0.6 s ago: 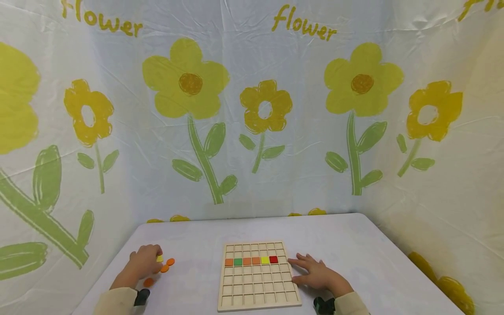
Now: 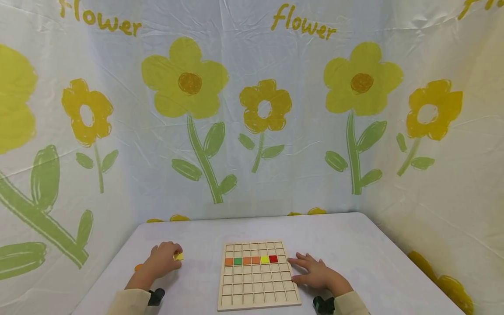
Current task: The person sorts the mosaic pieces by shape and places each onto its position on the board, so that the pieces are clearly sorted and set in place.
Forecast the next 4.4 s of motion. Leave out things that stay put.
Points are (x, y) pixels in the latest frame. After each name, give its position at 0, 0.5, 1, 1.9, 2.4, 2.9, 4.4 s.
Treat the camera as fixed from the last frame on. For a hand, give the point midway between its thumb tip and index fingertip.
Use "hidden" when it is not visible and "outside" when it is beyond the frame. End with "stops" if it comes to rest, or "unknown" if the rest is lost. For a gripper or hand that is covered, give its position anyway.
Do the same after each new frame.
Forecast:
yellow square tile: (179, 256) (194, 258) (205, 259) (225, 260) (232, 261) (241, 260) (274, 260)
left hand: (180, 261) (195, 263) (206, 263) (226, 264) (234, 264) (243, 263) (276, 261)

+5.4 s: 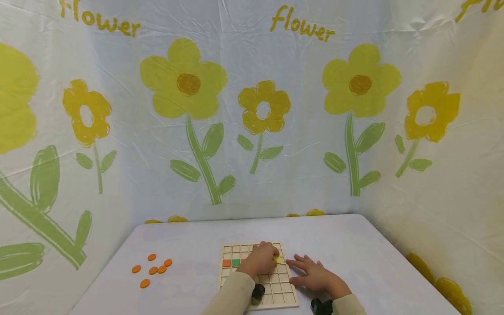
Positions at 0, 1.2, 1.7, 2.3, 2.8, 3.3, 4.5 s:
left hand: (278, 261) (278, 261) (266, 264) (249, 267) (233, 267) (213, 267) (180, 270)

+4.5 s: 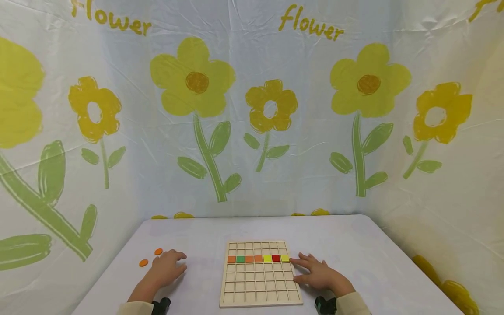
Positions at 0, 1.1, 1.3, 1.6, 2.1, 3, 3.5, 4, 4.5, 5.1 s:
orange round piece: (169, 264) (169, 264) (169, 264) (169, 263) (173, 263) (179, 262) (187, 261) (199, 261) (210, 261) (219, 262)
left hand: (186, 266) (172, 265) (171, 267) (170, 266) (169, 268) (178, 266) (188, 266) (200, 266) (211, 265) (222, 266)

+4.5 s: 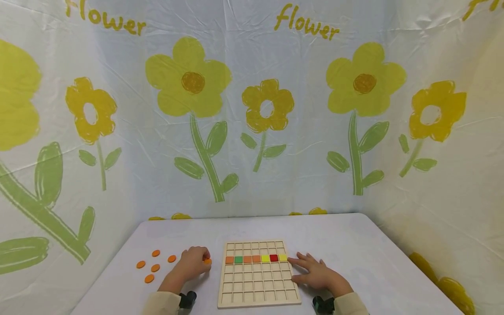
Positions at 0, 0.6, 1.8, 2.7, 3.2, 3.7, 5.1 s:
orange round piece: (207, 262) (217, 263) (228, 267) stops
left hand: (209, 266) (220, 267) (230, 270) (230, 272) (221, 269) (206, 268) (157, 279)

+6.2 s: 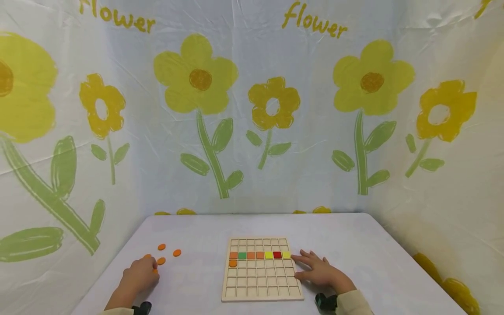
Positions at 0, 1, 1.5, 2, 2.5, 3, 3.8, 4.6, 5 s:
orange round piece: (155, 271) (166, 269) (180, 266) (192, 264) (207, 262) (218, 262) (231, 261) (240, 263) (243, 263)
left hand: (155, 278) (166, 276) (181, 272) (193, 269) (208, 266) (220, 265) (233, 266) (243, 267) (245, 264)

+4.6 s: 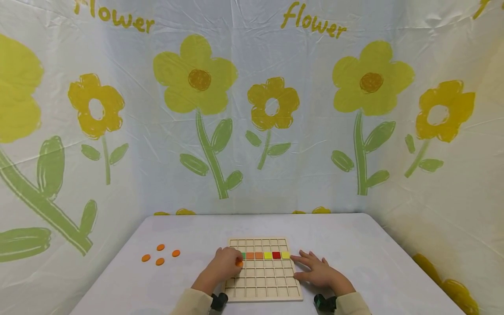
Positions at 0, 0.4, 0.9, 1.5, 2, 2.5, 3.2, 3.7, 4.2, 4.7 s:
left hand: (242, 267) (244, 265) (245, 266) (240, 266) (225, 262) (209, 259) (185, 259) (171, 262) (163, 264) (161, 265)

